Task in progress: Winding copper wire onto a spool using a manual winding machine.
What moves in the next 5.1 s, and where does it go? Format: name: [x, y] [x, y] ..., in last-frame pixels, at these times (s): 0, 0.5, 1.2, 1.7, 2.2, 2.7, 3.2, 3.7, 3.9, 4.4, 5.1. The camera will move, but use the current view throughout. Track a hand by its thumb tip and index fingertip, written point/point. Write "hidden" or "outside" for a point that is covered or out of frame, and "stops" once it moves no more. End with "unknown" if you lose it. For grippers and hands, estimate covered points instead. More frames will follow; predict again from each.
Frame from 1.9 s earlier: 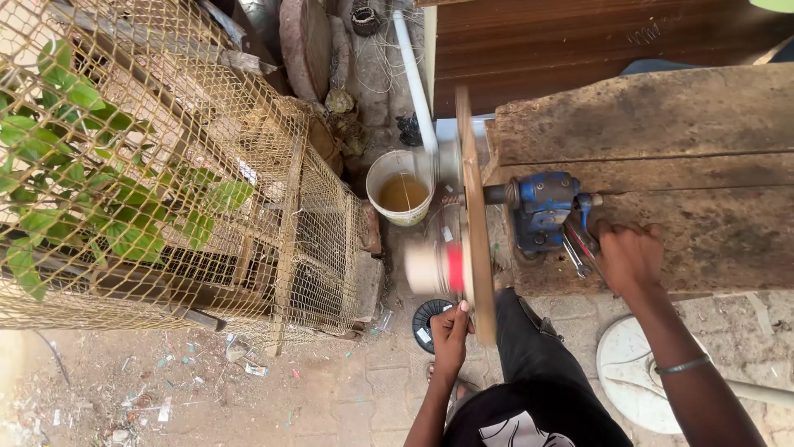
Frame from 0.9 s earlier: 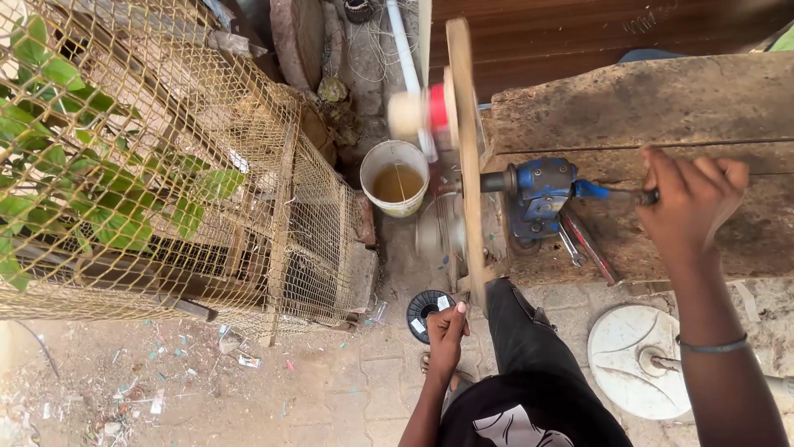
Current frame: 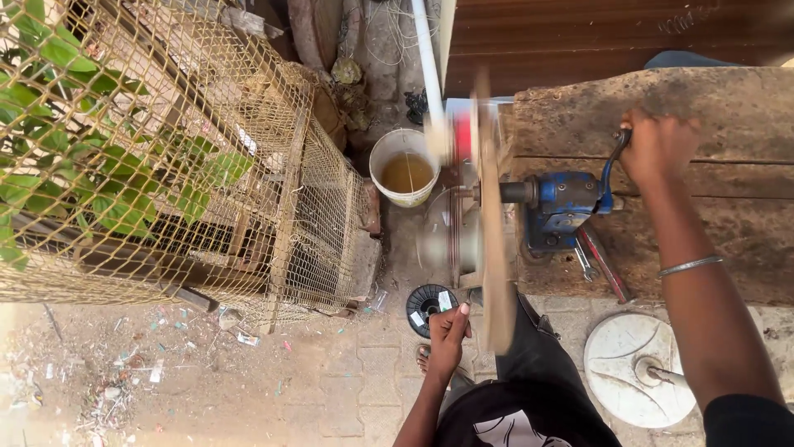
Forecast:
blue crank handle with black grip: [620, 139] [607, 186] [616, 257] [658, 228] [653, 143] [614, 149] [599, 216] [615, 257] [639, 258] [666, 176] [610, 148]
wooden winding arm with spools and copper coil: [488, 205] [487, 176] [486, 204] [484, 202] [485, 193] [489, 188] [485, 192] [480, 198] [482, 199] [481, 210] [487, 200]
right hand: [635, 128]/[629, 127] [614, 197]/[613, 185] [631, 270]/[631, 248] [678, 211]/[674, 205] [674, 128]/[663, 128] [630, 155]/[626, 131] [593, 209]/[607, 193] [637, 266]/[633, 240] [656, 246]/[649, 234] [688, 150]/[680, 141] [626, 148]/[621, 132]

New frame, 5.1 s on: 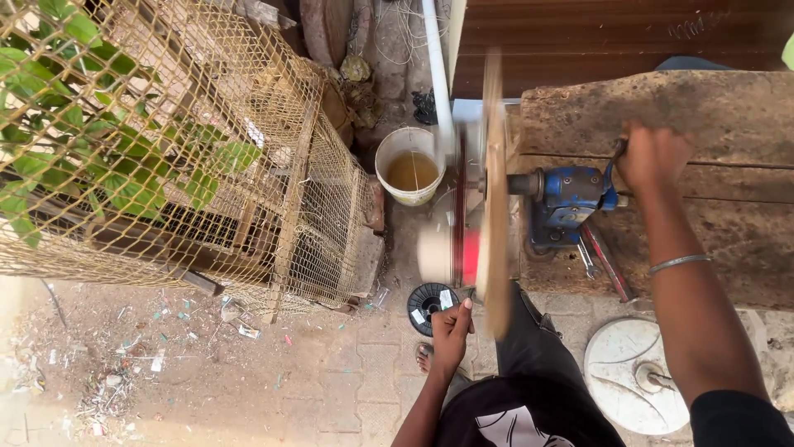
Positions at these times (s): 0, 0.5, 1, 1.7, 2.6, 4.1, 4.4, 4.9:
blue crank handle with black grip: [618, 149] [602, 219] [626, 259] [667, 159] [615, 185] [662, 137] [635, 136] [605, 216]
wooden winding arm with spools and copper coil: [493, 199] [496, 162] [489, 176] [490, 175] [499, 160] [496, 210] [496, 179] [494, 175]
right hand: [634, 149]/[629, 133] [603, 215]/[621, 216] [649, 249]/[649, 248] [688, 135]/[685, 127] [621, 204]/[622, 182] [686, 131]/[674, 119] [648, 142]/[642, 123] [600, 209]/[610, 194]

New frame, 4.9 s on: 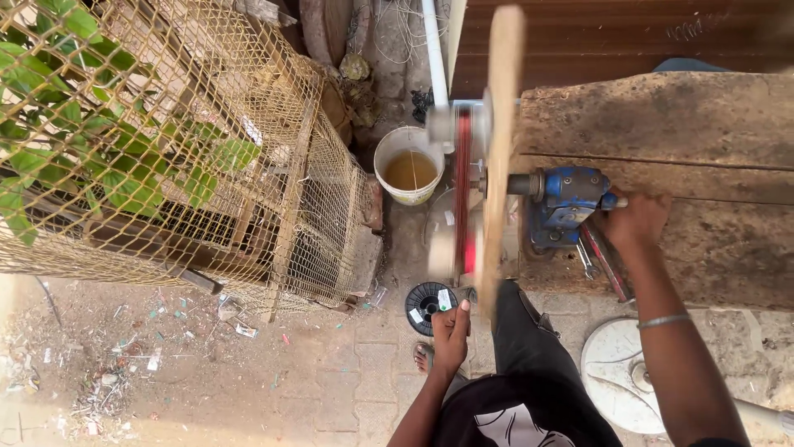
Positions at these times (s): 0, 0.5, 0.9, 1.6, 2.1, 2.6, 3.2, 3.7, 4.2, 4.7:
blue crank handle with black grip: [603, 217] [623, 259] [666, 221] [629, 139] [602, 215] [625, 261] [654, 162] [619, 141] [600, 219] [626, 260]
wooden winding arm with spools and copper coil: [494, 176] [492, 166] [493, 154] [495, 203] [492, 182] [489, 177] [476, 156] [489, 186] [487, 206] [488, 199]
right hand: [599, 210]/[608, 196] [642, 258]/[637, 245] [688, 208]/[674, 200] [638, 135]/[633, 125] [598, 211]/[612, 202] [640, 266]/[639, 244] [673, 139]/[666, 134] [633, 136]/[628, 125] [594, 213]/[616, 209] [641, 261]/[640, 246]

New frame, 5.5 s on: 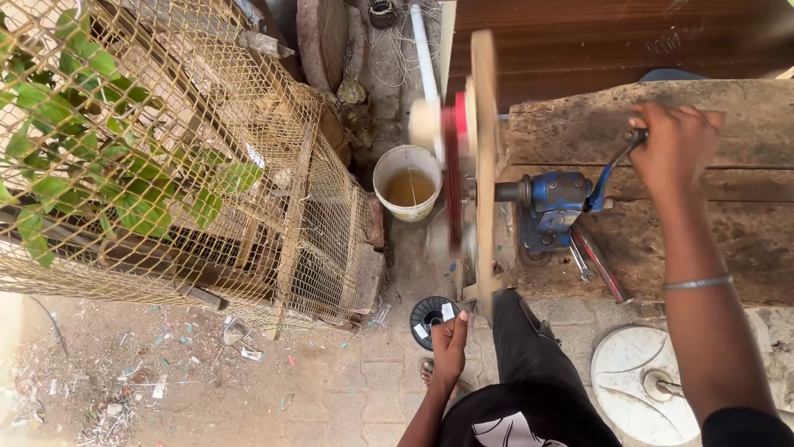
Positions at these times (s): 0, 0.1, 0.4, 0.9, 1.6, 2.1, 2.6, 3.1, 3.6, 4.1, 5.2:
blue crank handle with black grip: [634, 138] [622, 137] [601, 171] [593, 242] [653, 218] [642, 136] [604, 181] [606, 252] [651, 237] [647, 139] [607, 253]
wooden winding arm with spools and copper coil: [481, 176] [484, 195] [486, 189] [485, 181] [480, 173] [491, 188] [489, 181] [491, 166] [487, 169] [486, 214] [491, 214]
right hand: [645, 126]/[639, 121] [632, 127]/[628, 121] [598, 167]/[608, 153] [597, 247]/[602, 231] [667, 198]/[663, 197] [646, 136]/[653, 126] [607, 186]/[608, 172] [619, 261]/[616, 246] [666, 216]/[666, 223] [633, 132]/[663, 108] [602, 263]/[611, 242]

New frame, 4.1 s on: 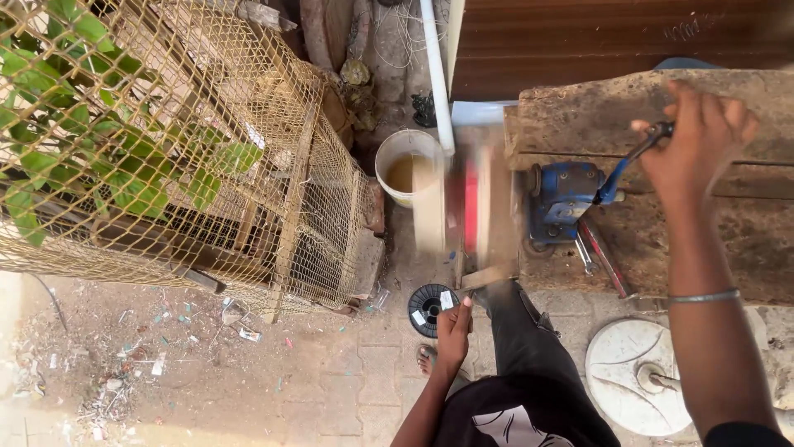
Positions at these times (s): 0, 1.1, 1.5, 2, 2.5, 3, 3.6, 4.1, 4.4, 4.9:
blue crank handle with black grip: [658, 132] [610, 247] [655, 240] [665, 136] [613, 160] [606, 239] [661, 221] [652, 129] [615, 147] [604, 216]
wooden winding arm with spools and copper coil: [489, 205] [494, 205] [491, 196] [495, 174] stops
left hand: [466, 300]/[464, 329] [462, 296]/[461, 325] [466, 299]/[463, 328] [466, 301]/[465, 329] [466, 299]/[461, 329] [468, 298]/[468, 328] [470, 305]/[470, 333] [468, 315]/[464, 342] [462, 313]/[460, 342] [458, 280]/[459, 310]
right hand: [643, 124]/[676, 100] [606, 257]/[615, 236] [652, 220]/[668, 217] [664, 130]/[682, 117] [613, 164]/[621, 146] [612, 251]/[613, 234] [686, 212]/[676, 213] [637, 137]/[664, 116] [593, 160]/[623, 126] [592, 219]/[608, 213]

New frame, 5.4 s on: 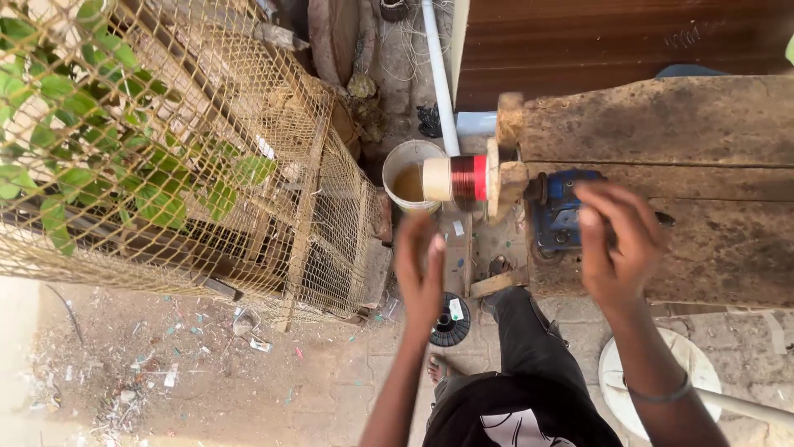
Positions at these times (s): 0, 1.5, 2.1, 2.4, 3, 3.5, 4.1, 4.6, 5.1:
wooden winding arm with spools and copper coil: [499, 174] [474, 212] [475, 219] [483, 239] [489, 199] [489, 199] [489, 199] [489, 199] [489, 188]
left hand: [443, 239]/[428, 215] [435, 190]/[434, 182] [440, 193]/[435, 183] [439, 206]/[440, 176] [456, 237]/[464, 235] [493, 311]/[500, 282] [453, 187]/[428, 189] [539, 339]/[551, 314] [446, 219]/[457, 226]
right hand: [585, 208]/[584, 190] [432, 172]/[445, 169] [448, 180]/[466, 167] [464, 199]/[460, 180] [618, 312]/[638, 304] [609, 338]/[603, 334] [607, 365]/[563, 383] [591, 216]/[578, 222] [521, 209]/[520, 209]

